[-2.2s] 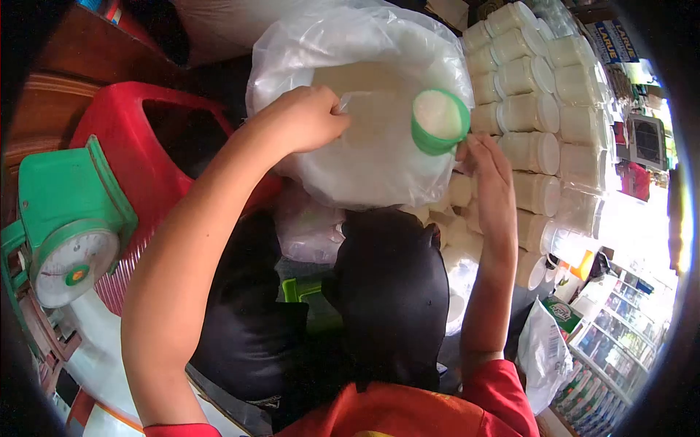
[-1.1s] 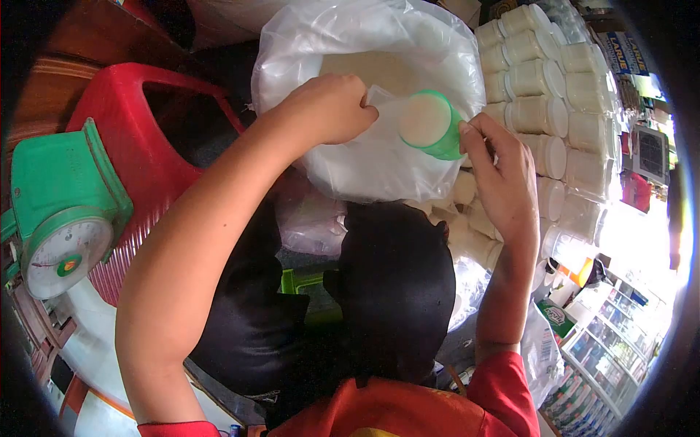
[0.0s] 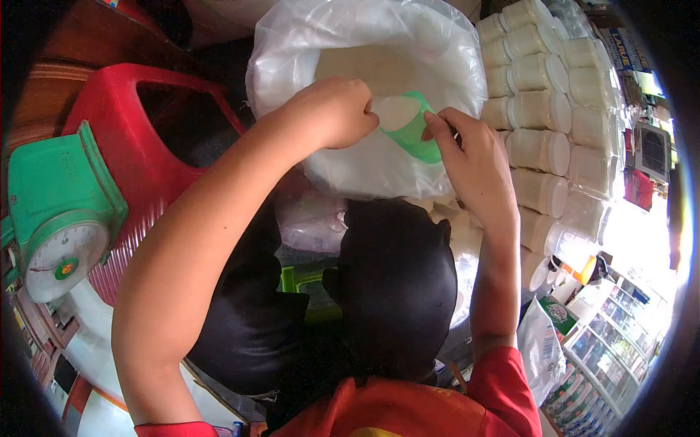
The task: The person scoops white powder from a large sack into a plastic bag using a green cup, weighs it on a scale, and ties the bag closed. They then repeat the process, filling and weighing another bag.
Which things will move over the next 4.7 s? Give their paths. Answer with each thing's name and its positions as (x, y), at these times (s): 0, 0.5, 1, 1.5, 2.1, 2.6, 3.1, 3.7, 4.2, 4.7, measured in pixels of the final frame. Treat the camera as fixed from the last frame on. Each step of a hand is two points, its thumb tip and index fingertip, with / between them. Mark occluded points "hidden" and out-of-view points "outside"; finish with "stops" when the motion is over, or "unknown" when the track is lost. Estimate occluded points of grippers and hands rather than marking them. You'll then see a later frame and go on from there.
green plastic cup: (413, 127) (419, 130) (416, 135) (407, 134) (395, 130) (390, 112) (411, 106) (444, 103) (403, 107) (415, 104)
small clear plastic bag: (374, 138) (375, 139) (376, 141) (375, 144) (367, 142) (368, 137) (375, 131) (386, 105) (370, 97) (366, 91)
left hand: (369, 123)/(352, 120) (366, 120)/(352, 117) (370, 122)/(355, 119) (367, 120)/(350, 124) (362, 117)/(349, 116) (359, 117)/(344, 112) (359, 113)/(342, 108) (359, 78)/(328, 86) (351, 80)/(321, 89) (352, 64)/(319, 70)
right hand: (436, 119)/(439, 134) (445, 117)/(446, 139) (439, 119)/(442, 140) (420, 107)/(430, 124) (397, 104)/(419, 116) (390, 105)/(415, 113) (408, 119)/(430, 120) (426, 91)/(445, 133) (409, 90)/(420, 111) (428, 100)/(433, 116)

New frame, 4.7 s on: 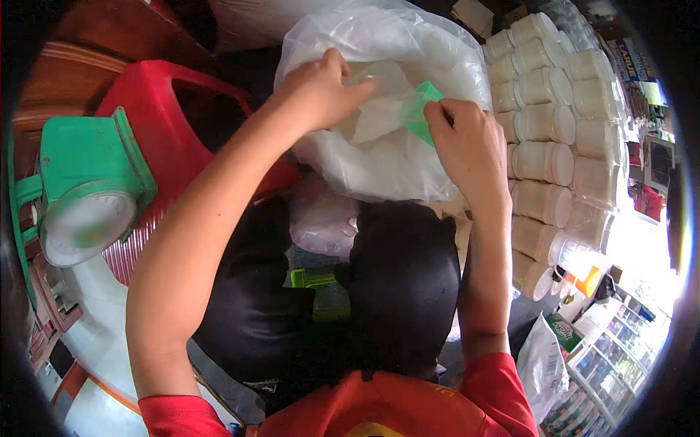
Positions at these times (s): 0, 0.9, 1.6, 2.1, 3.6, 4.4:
green plastic cup: (422, 113) (412, 141) (395, 155) (377, 131) (394, 141) (385, 148)
small clear plastic bag: (380, 101) (376, 110) (372, 114) (368, 102) (373, 116) (370, 122)
left hand: (368, 76)/(339, 80) (362, 67)/(367, 72) (359, 57)/(367, 57) (362, 44)/(376, 46) (371, 69)/(374, 76) (385, 91)/(379, 86)
right hand: (433, 108)/(438, 123) (412, 117)/(426, 126) (401, 127)/(412, 144) (404, 119)/(405, 139) (415, 124)/(417, 146) (409, 135)/(404, 152)

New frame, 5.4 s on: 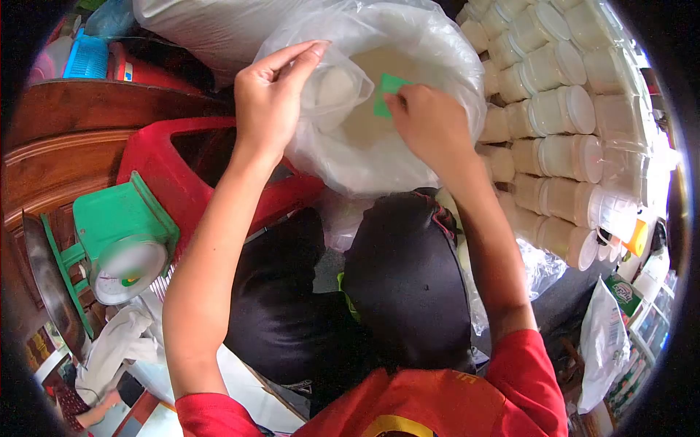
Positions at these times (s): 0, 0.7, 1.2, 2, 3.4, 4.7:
green plastic cup: (390, 96) (390, 94) (390, 93) (419, 109) (392, 36) (400, 73)
small clear plastic bag: (334, 90) (319, 81) (318, 85) (324, 77) (333, 79) (346, 97)
left hand: (317, 51)/(320, 45) (304, 50)/(311, 43) (293, 52)/(298, 51) (297, 50)/(303, 48) (316, 41)/(321, 38) (337, 43)/(341, 42)
right hand: (389, 96)/(407, 107) (360, 59)/(369, 63) (395, 83)/(394, 88) (453, 118)/(444, 128) (490, 21)/(483, 69) (448, 38)/(456, 64)

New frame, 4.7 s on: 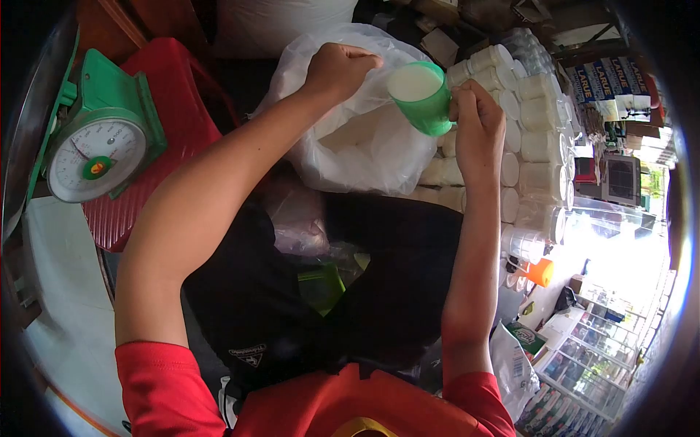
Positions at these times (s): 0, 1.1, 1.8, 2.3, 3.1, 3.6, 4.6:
green plastic cup: (422, 97) (435, 97) (432, 98) (429, 98) (417, 101) (412, 105) (408, 116)
small clear plastic bag: (361, 101) (359, 108) (361, 108) (355, 109) (361, 107) (355, 108) (358, 118)
left hand: (380, 63)/(376, 64) (386, 65)/(381, 64) (386, 67)/(382, 66) (382, 66)/(379, 66) (383, 69)/(384, 70) (381, 70)/(381, 71) (386, 81)/(388, 82)
right hand: (460, 90)/(454, 105) (462, 92)/(454, 99) (457, 91)/(450, 100) (454, 92)/(448, 101) (444, 90)/(441, 96) (436, 86)/(433, 100) (428, 89)/(427, 103)

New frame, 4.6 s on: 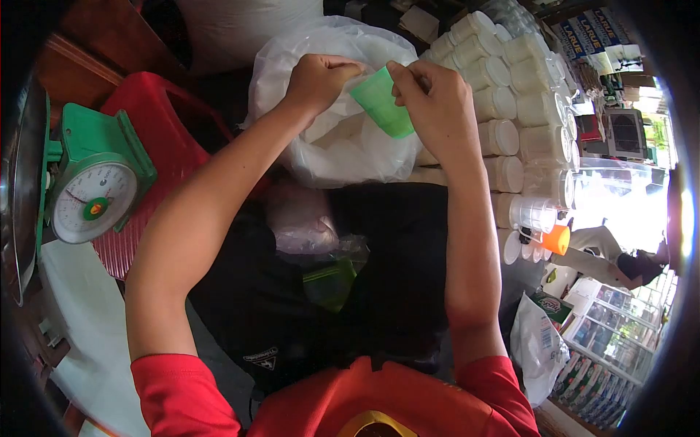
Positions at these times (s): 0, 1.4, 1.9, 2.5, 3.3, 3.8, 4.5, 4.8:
green plastic cup: (382, 102) (381, 118) (376, 123) (355, 130) (380, 134) hidden hidden hidden
small clear plastic bag: (337, 111) (342, 125) (336, 128) (327, 132) (327, 119) (327, 111) (339, 101) (331, 106)
left hand: (358, 69)/(362, 70) (372, 87)/(376, 88) (365, 95)/(372, 92) (356, 96)/(356, 109) (341, 93)/(353, 96) (328, 73)/(327, 69) (337, 60)/(335, 55) (336, 58)/(333, 53)
right hand: (395, 69)/(400, 84) (389, 81)/(397, 93) (380, 86)/(395, 96) (351, 88)/(370, 96) (335, 93)/(336, 91) (391, 84)/(399, 88) (371, 94)/(382, 97) (354, 93)/(368, 96)

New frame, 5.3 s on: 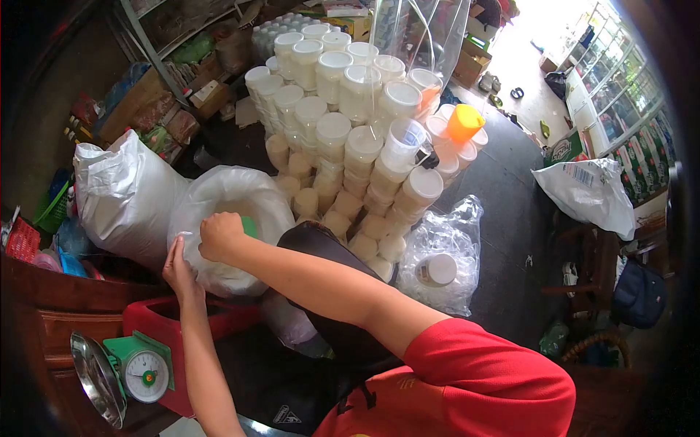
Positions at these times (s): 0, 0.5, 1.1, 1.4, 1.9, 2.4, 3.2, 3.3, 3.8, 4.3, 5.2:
green plastic cup: (246, 227) (243, 228) (242, 227) (242, 225) (213, 206) (227, 225) (243, 244) (239, 234) (231, 217) (204, 213) (199, 225)
small clear plastic bag: (201, 258) (202, 258) (205, 259) (205, 257) (194, 257) (177, 251) (178, 252) (179, 251) (192, 252) (201, 244) (212, 246)
left hand: (180, 239)/(181, 233) (179, 241)/(180, 235) (185, 240)/(187, 237) (178, 242)/(178, 238) (168, 239)/(172, 236) (160, 244)/(163, 237) (156, 243)/(163, 244) (160, 246)/(162, 238) (170, 233)/(175, 228) (180, 227)/(184, 223) (189, 225)/(196, 226)
right hand: (206, 246)/(212, 237) (208, 244)/(211, 238) (201, 244)/(207, 235) (202, 242)/(208, 233) (206, 206)/(216, 202) (307, 234)/(305, 231) (244, 243)/(249, 242) (244, 231)/(251, 232) (242, 205)/(247, 216) (202, 192)/(219, 197) (190, 210)/(205, 203)

